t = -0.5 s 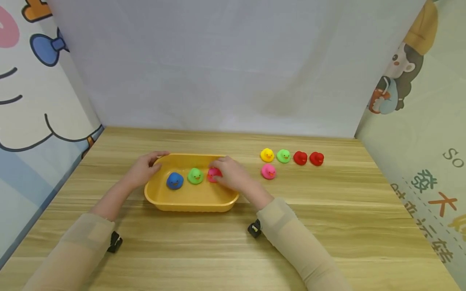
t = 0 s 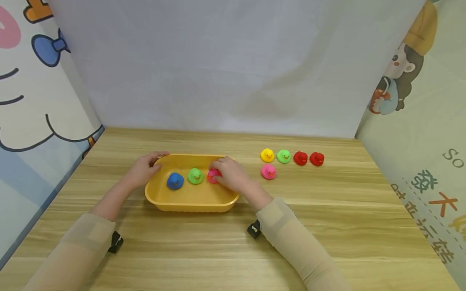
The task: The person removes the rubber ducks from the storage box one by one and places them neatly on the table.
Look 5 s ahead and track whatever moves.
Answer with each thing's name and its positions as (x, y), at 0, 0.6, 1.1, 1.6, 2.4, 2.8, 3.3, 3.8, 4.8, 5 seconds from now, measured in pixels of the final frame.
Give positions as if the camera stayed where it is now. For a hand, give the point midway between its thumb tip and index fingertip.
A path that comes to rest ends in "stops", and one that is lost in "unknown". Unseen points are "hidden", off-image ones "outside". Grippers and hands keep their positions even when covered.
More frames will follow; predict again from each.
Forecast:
pink rubber duck: (215, 175) (215, 177) (217, 178) (223, 171) (239, 157) (253, 149) (269, 152) (283, 156) (290, 165) (289, 168)
right hand: (210, 172) (210, 174) (211, 173) (218, 169) (235, 156) (249, 151) (266, 152) (279, 157) (286, 165) (286, 167)

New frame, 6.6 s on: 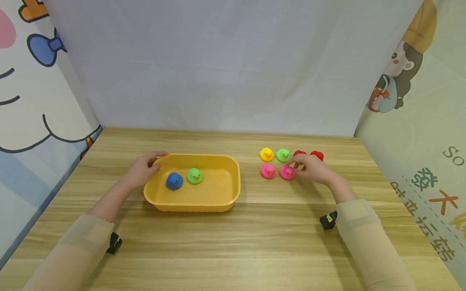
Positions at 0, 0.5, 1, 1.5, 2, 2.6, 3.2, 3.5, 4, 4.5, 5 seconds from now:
right hand: (284, 168) (283, 162) (280, 158) (272, 154) (259, 153) (242, 155) (225, 160) (217, 162) (206, 165) (198, 170) (195, 172)

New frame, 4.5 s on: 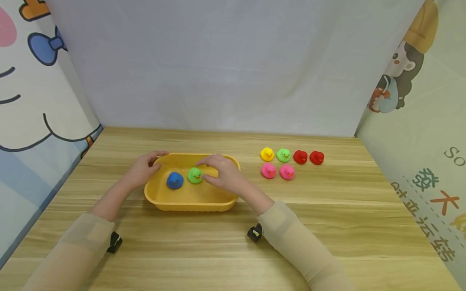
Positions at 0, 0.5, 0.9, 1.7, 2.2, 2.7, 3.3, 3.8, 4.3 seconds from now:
green rubber duck: (195, 175) (195, 175) (195, 176) (195, 176) (196, 179) (202, 179) (217, 168) (237, 158) (257, 149)
right hand: (199, 170) (196, 171) (195, 173) (195, 174) (195, 177) (200, 177) (215, 167) (235, 158) (255, 151)

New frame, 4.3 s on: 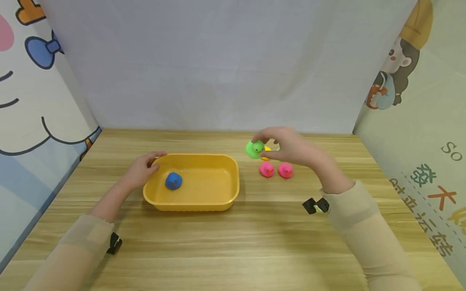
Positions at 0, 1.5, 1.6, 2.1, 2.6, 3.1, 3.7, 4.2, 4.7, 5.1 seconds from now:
green rubber duck: (255, 149) (295, 157) (296, 158) (302, 164) (304, 167) (305, 170) stops
right hand: (253, 151) (292, 159) (293, 160) (298, 166) (300, 168) (300, 170) (300, 170) (299, 166) (291, 159) (282, 154)

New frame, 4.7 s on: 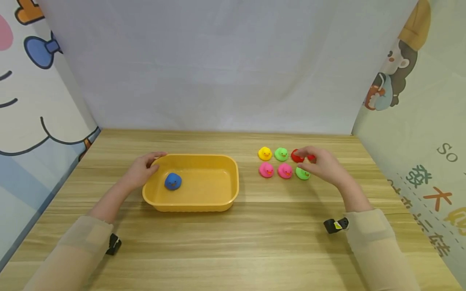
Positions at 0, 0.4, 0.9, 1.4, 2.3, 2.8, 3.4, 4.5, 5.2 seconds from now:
right hand: (290, 159) (280, 155) (267, 151) (249, 150) (210, 161) (191, 170) (182, 175) (173, 182) (176, 181)

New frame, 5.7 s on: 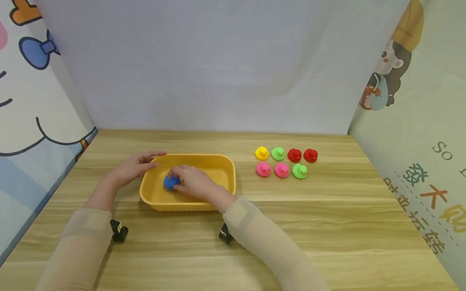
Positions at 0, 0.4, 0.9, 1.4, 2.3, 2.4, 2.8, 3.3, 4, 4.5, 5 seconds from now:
blue rubber duck: (172, 183) (175, 185) (182, 184) (189, 178) (213, 166) (216, 164) (230, 159) (248, 152) (276, 147) (295, 145) (307, 150)
right hand: (173, 181) (175, 183) (182, 181) (189, 176) (212, 165) (215, 164) (229, 158) (248, 154) (275, 149) (292, 147) (302, 152)

